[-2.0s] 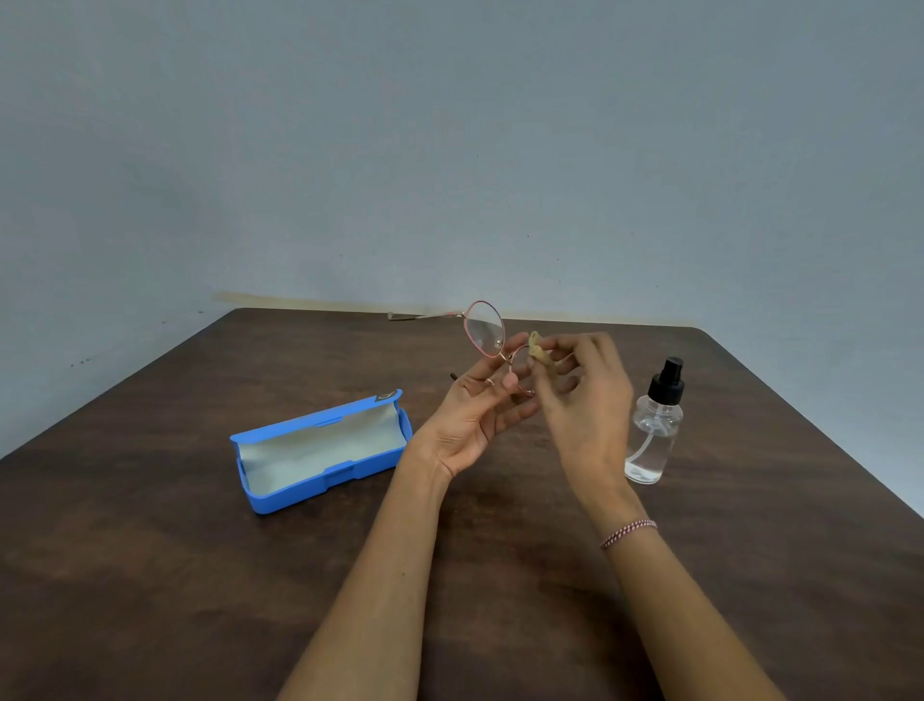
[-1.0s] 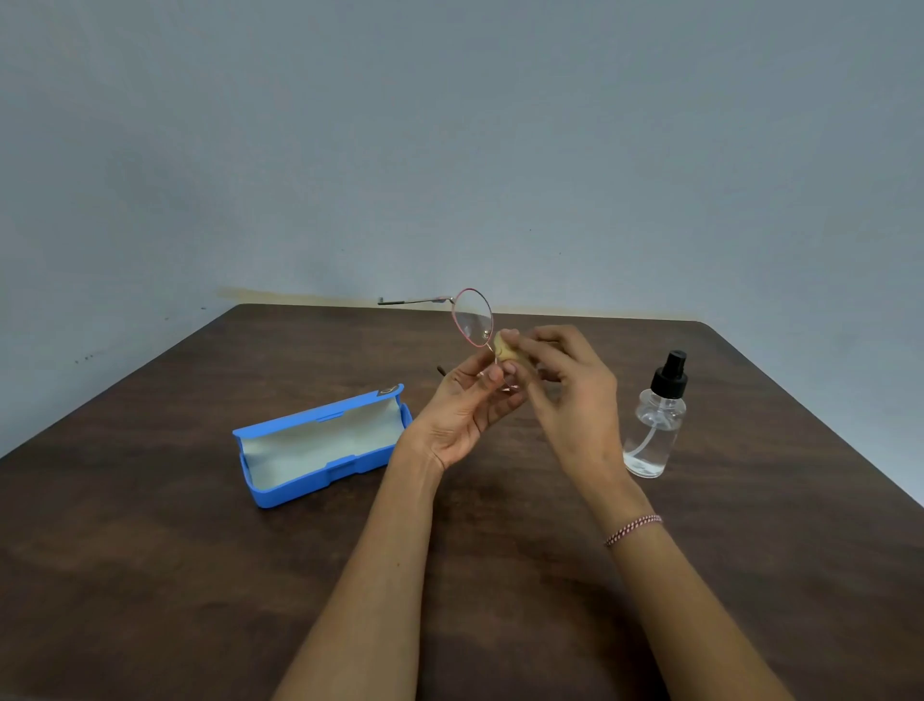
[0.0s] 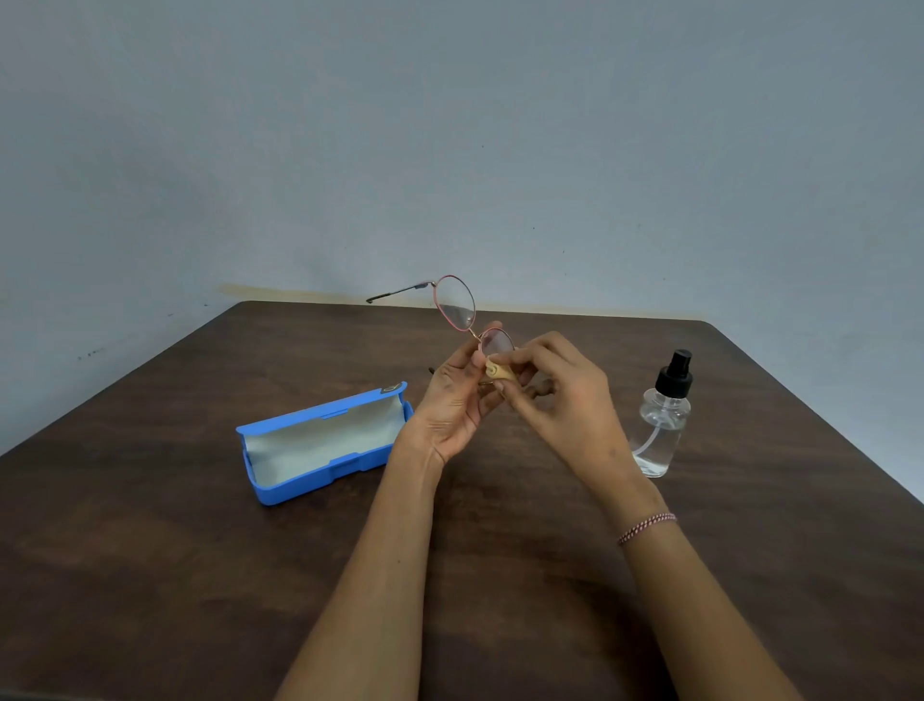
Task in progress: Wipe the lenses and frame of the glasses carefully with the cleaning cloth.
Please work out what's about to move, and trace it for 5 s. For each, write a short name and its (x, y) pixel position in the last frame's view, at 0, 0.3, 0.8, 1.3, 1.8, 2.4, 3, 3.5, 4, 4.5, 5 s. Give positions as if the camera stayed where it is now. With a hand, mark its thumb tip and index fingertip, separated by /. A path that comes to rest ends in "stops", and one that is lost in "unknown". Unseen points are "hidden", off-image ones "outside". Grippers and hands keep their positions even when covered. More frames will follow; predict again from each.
thin pink metal-framed eyeglasses: (474, 332) (470, 330) (472, 332) (470, 329) (493, 343) (470, 334) (472, 335) (489, 340) (487, 337) (511, 349) (488, 338)
yellow cleaning cloth: (500, 370) (503, 363) (506, 351) (518, 353) (531, 344) (519, 355) (521, 345) (521, 344) (560, 336) (543, 343) (525, 346)
left hand: (497, 361)/(514, 331) (494, 354)/(512, 328) (498, 354)/(515, 328) (492, 353)/(515, 333) (514, 371)/(539, 364) (493, 357)/(515, 341) (499, 358)/(520, 339) (514, 366)/(533, 351) (512, 367)/(529, 353) (532, 381)/(547, 370) (510, 362)/(531, 353)
right hand: (498, 380)/(495, 356) (507, 374)/(507, 355) (513, 365)/(508, 341) (520, 362)/(515, 338) (544, 360)/(528, 331) (517, 362)/(516, 337) (526, 357)/(522, 327) (519, 355)/(518, 329) (571, 328)/(561, 324) (542, 360)/(556, 343) (524, 359)/(526, 330)

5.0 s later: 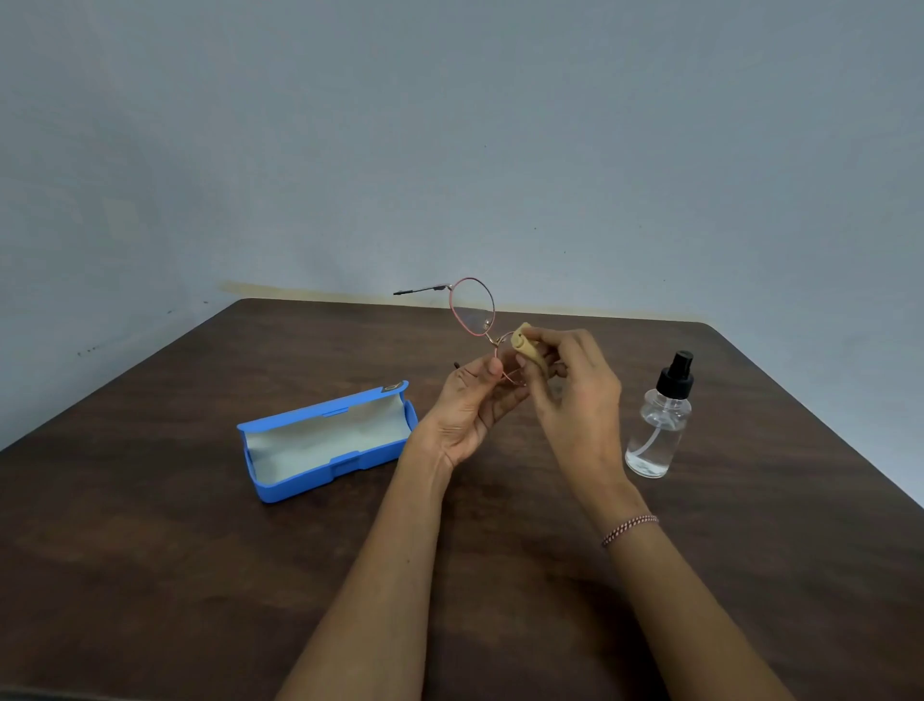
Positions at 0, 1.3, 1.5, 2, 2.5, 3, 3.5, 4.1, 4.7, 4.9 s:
thin pink metal-framed eyeglasses: (489, 337) (499, 336) (503, 331) (514, 342) (503, 343) (482, 344) (472, 349) (475, 348) (471, 352) (478, 352)
yellow cleaning cloth: (527, 345) (535, 354) (533, 356) (548, 361) (540, 364) (532, 363) (550, 354) (543, 365) (530, 350) (536, 349)
left hand: (512, 361)/(533, 352) (503, 361)/(518, 348) (497, 349)/(513, 346) (518, 358)/(531, 372) (523, 353)/(529, 364) (505, 346)/(521, 360) (502, 344)/(514, 355) (505, 347)/(514, 355) (507, 350)/(513, 355) (513, 352)/(517, 351)
right hand: (526, 358)/(528, 329) (529, 356)/(526, 345) (524, 360)/(527, 342) (553, 374)/(538, 343) (536, 373)/(530, 349) (540, 378)/(541, 364) (544, 355)/(563, 354) (546, 368)/(545, 363) (536, 353)/(537, 340) (537, 351)/(552, 341)

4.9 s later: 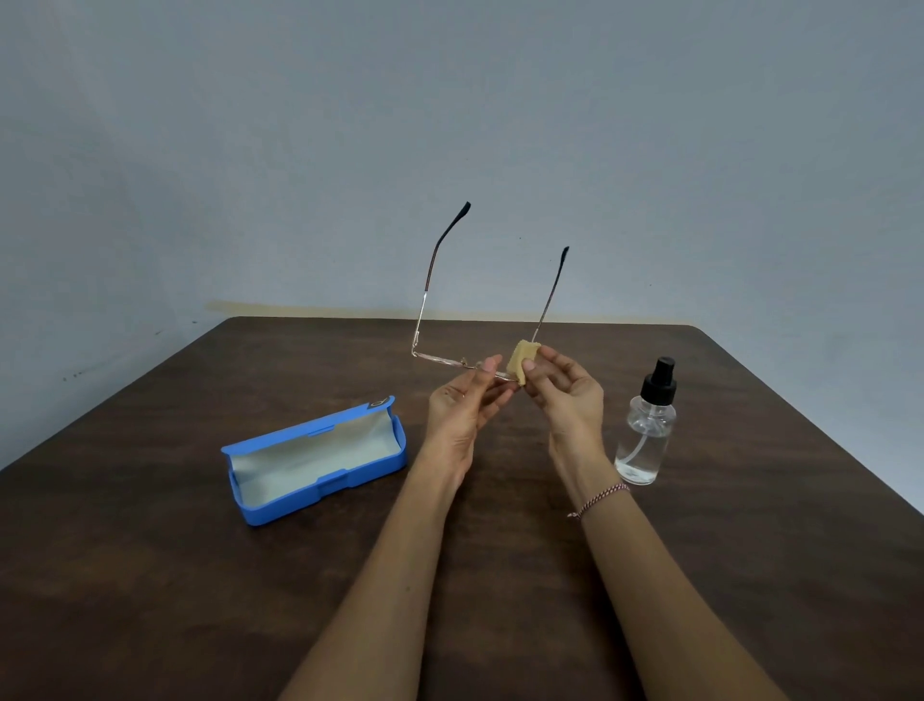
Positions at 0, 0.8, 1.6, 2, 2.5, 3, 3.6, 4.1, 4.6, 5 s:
thin pink metal-framed eyeglasses: (463, 364) (460, 363) (469, 365) (463, 357) (457, 353) (455, 344) (451, 339) (454, 348) (458, 353) (468, 359)
yellow cleaning cloth: (521, 360) (522, 354) (531, 358) (525, 347) (519, 350) (562, 306) (550, 319) (512, 356) (522, 352) (528, 358)
left hand: (498, 364)/(503, 362) (491, 360)/(507, 359) (512, 380)/(511, 370) (494, 363)/(507, 359) (490, 363)/(500, 354) (471, 353)/(490, 352) (468, 353)/(487, 354) (481, 365)/(488, 356) (491, 367)/(495, 359) (507, 380)/(499, 367)
right hand: (522, 362)/(537, 351) (528, 348)/(524, 342) (532, 351)/(535, 350) (528, 346)/(530, 340) (519, 347)/(521, 343) (561, 305)/(572, 295) (548, 318)/(551, 310) (499, 361)/(509, 353) (513, 351)/(524, 349) (517, 353)/(526, 357)

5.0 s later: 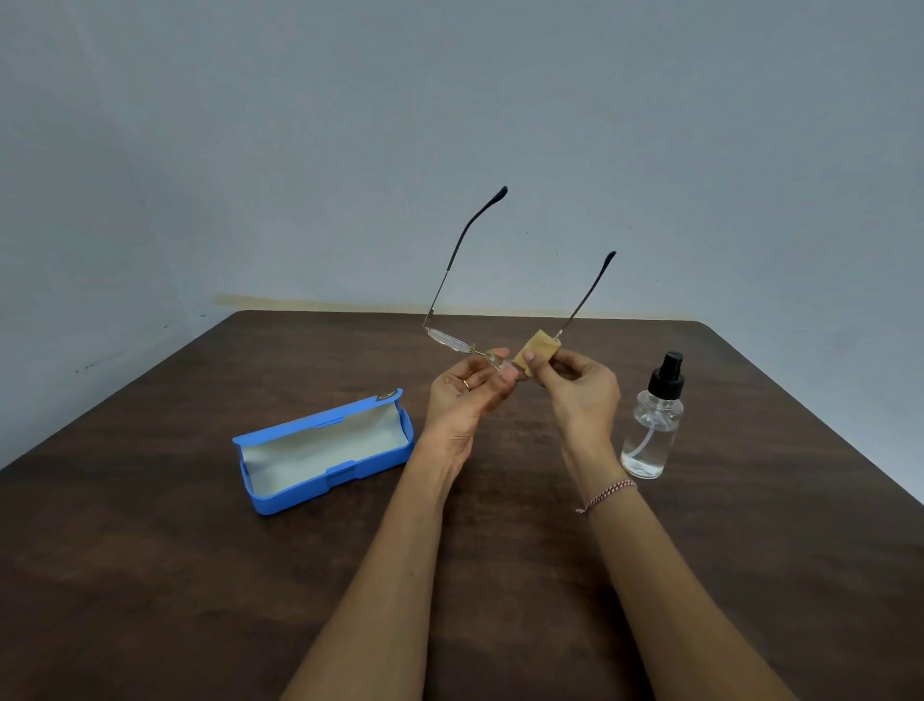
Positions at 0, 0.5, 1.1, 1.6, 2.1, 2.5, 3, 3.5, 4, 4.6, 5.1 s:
thin pink metal-framed eyeglasses: (475, 351) (495, 362) (482, 353) (483, 352) (489, 361) (505, 361) (508, 355) (481, 365) stops
yellow cleaning cloth: (536, 351) (547, 347) (566, 322) (624, 281) (602, 285) (618, 292) (620, 280) (503, 338) (492, 337) (474, 344) (462, 339)
left hand: (514, 373)/(506, 359) (526, 392)/(513, 349) (524, 382)/(510, 345) (520, 374)/(520, 354) (517, 379)/(529, 361) (508, 369)/(518, 356) (489, 357)/(486, 332) (502, 368)/(489, 349) (509, 375)/(491, 354) (505, 385)/(496, 363) (499, 377)/(489, 358)
right hand: (524, 346)/(533, 350) (535, 344)/(541, 344) (546, 323)/(559, 320) (606, 285)/(611, 280) (583, 292)/(590, 284) (609, 293)/(610, 288) (610, 290)/(615, 279) (510, 340)/(526, 295) (497, 322)/(502, 321) (488, 332)/(492, 326) (475, 343)/(476, 328)

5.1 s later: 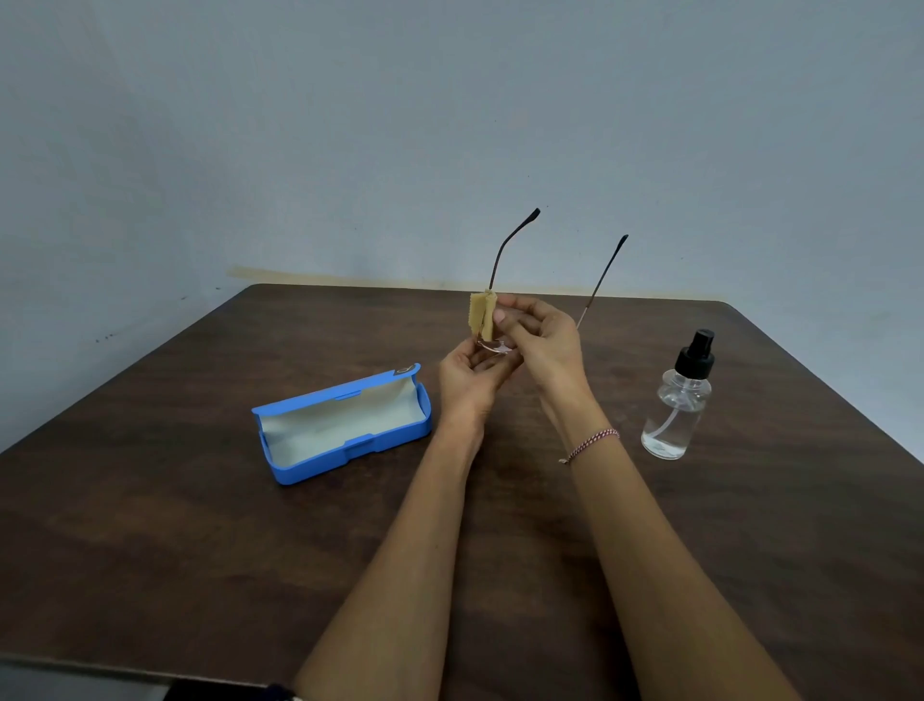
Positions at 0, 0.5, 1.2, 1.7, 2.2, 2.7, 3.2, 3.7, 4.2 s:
thin pink metal-framed eyeglasses: (501, 347) (483, 301) (464, 301) (508, 280) (512, 336) (506, 287) (489, 337) (497, 327) (491, 325)
yellow cleaning cloth: (482, 314) (479, 325) (469, 326) (491, 310) (521, 286) (481, 312) (497, 304) (540, 282) (528, 286)
left hand: (519, 353)/(508, 334) (513, 349)/(516, 336) (498, 345)/(503, 335) (517, 344)/(515, 327) (526, 349)/(501, 320) (494, 335)/(476, 318) (499, 346)/(478, 313) (515, 351)/(480, 312) (507, 349)/(479, 307)
right hand: (495, 318)/(496, 302) (472, 330)/(482, 313) (464, 337)/(472, 317) (480, 311)/(492, 300) (516, 285)/(522, 287) (466, 317)/(480, 313) (481, 308)/(492, 303) (530, 285)/(533, 283) (517, 292)/(520, 286)

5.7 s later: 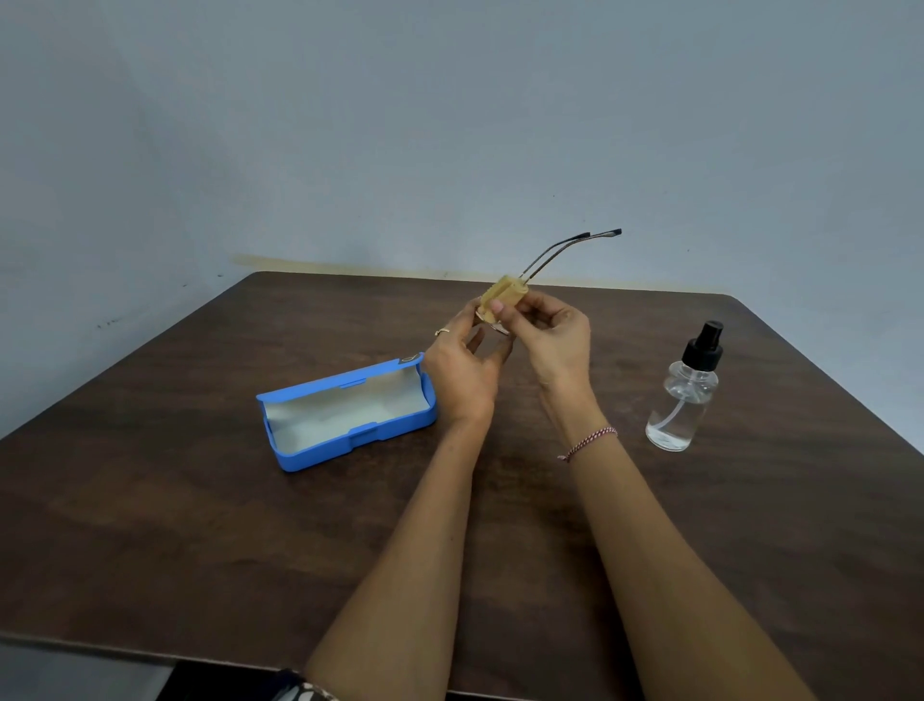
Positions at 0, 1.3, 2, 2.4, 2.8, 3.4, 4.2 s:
thin pink metal-framed eyeglasses: (498, 325) (498, 319) (498, 318) (498, 317) (497, 325) (498, 322) (531, 334)
yellow cleaning cloth: (501, 296) (567, 258) (560, 265) (534, 280) (504, 296) (537, 376) (556, 432)
left hand: (510, 334)/(485, 294) (516, 342)/(489, 302) (518, 341)/(489, 302) (517, 339)/(488, 302) (508, 332)/(481, 297) (518, 336)/(478, 308) (531, 332)/(511, 328)
right hand: (490, 305)/(500, 293) (552, 265)/(559, 258) (550, 272)/(552, 263) (520, 289)/(525, 281) (489, 313)/(496, 299) (531, 383)/(552, 358) (587, 344)/(585, 349)

